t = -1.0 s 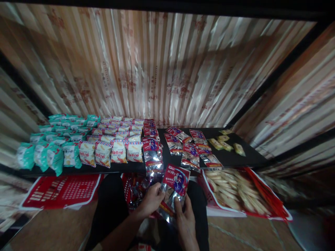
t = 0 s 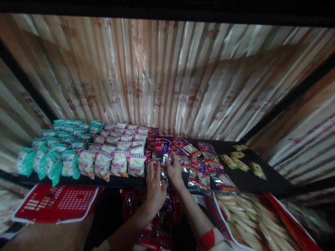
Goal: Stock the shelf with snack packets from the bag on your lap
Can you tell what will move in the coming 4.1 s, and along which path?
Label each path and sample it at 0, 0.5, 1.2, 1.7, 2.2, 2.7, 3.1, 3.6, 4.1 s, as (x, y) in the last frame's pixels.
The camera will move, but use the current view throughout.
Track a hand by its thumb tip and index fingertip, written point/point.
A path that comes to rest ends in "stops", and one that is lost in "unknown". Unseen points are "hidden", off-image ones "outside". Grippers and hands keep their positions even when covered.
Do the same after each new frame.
red and purple foil snack packet: (162, 155) (156, 145) (154, 145) stops
left hand: (162, 182)/(159, 166) (161, 173)/(159, 159) (158, 171)/(157, 158) (159, 168)/(158, 156) (158, 169)/(157, 158) (158, 169)/(156, 159) (158, 170)/(157, 158) (158, 169)/(156, 159) (162, 180)/(164, 169)
right hand: (166, 157)/(169, 150) (161, 147)/(163, 140) (161, 148)/(160, 141) (151, 146)/(152, 140) (149, 148)/(151, 141) (149, 149)/(149, 143) (150, 148)/(151, 140) (153, 146)/(154, 140) (167, 159)/(166, 154)

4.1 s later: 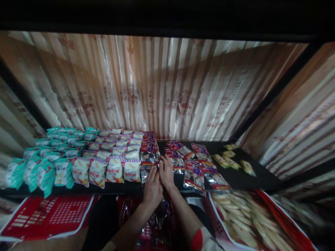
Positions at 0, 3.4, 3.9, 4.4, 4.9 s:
red and purple foil snack packet: hidden hidden (144, 219) (149, 222) (155, 227)
right hand: (161, 161)/(160, 157) (156, 216)/(153, 217) (154, 221)/(150, 221) (156, 215)/(156, 222) (164, 205)/(164, 208)

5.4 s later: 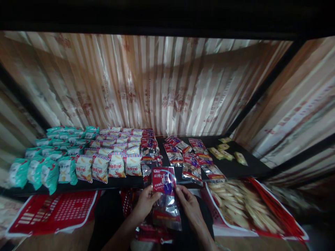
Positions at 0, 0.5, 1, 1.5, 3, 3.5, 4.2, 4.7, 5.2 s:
red and purple foil snack packet: (165, 195) (163, 170) (155, 147) (151, 140) (147, 136) (147, 136) (147, 137) (147, 141) (147, 141)
left hand: (162, 193)/(162, 190) (161, 167)/(158, 165) (156, 156)/(151, 148) (154, 150)/(151, 145) unknown
right hand: (176, 189)/(173, 190) (170, 174)/(172, 166) (160, 148)/(158, 144) (156, 141)/(154, 138) (150, 136)/(151, 136) (150, 135)/(150, 136) (153, 137)/(151, 137) (157, 147)/(155, 149) (158, 162)/(154, 162)

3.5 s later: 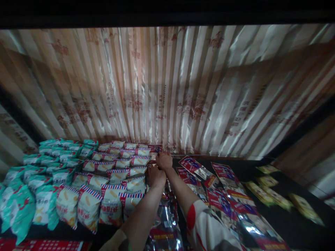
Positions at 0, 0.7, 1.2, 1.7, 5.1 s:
red and purple foil snack packet: (154, 158) (154, 161) (154, 170) stops
left hand: (159, 170)/(159, 167) (163, 177)/(164, 174) (170, 203)/(171, 197) (164, 227)/(166, 214) unknown
right hand: (158, 157)/(159, 156) (162, 159)/(160, 159) (169, 178)/(166, 181) (170, 209)/(164, 206) unknown

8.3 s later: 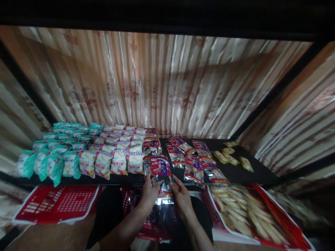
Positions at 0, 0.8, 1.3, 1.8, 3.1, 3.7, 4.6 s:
red and purple foil snack packet: (163, 181) (159, 153) (155, 143) (152, 139) (151, 139) stops
left hand: (161, 181)/(154, 172) (162, 165)/(159, 155) (160, 153)/(157, 146) (157, 147)/(154, 141) (155, 145)/(153, 142) (154, 147)/(150, 141) (155, 148)/(150, 140)
right hand: (170, 181)/(171, 174) (166, 155)/(165, 151) (161, 145)/(161, 140) (158, 140)/(157, 139) (156, 140)/(155, 140) (150, 137)/(148, 134) (148, 139)/(149, 134)

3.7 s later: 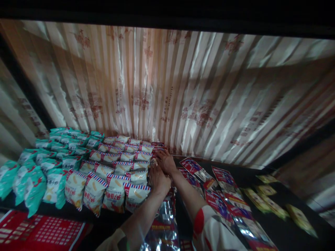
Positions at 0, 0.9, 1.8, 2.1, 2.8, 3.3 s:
left hand: (163, 175)/(157, 164) (164, 176)/(158, 163) (168, 191)/(164, 176) (168, 202)/(167, 185) (159, 245)/(166, 234) outside
right hand: (157, 158)/(155, 152) (154, 160)/(156, 152) (164, 167)/(163, 163) (167, 177)/(163, 172) (165, 236)/(161, 222) outside

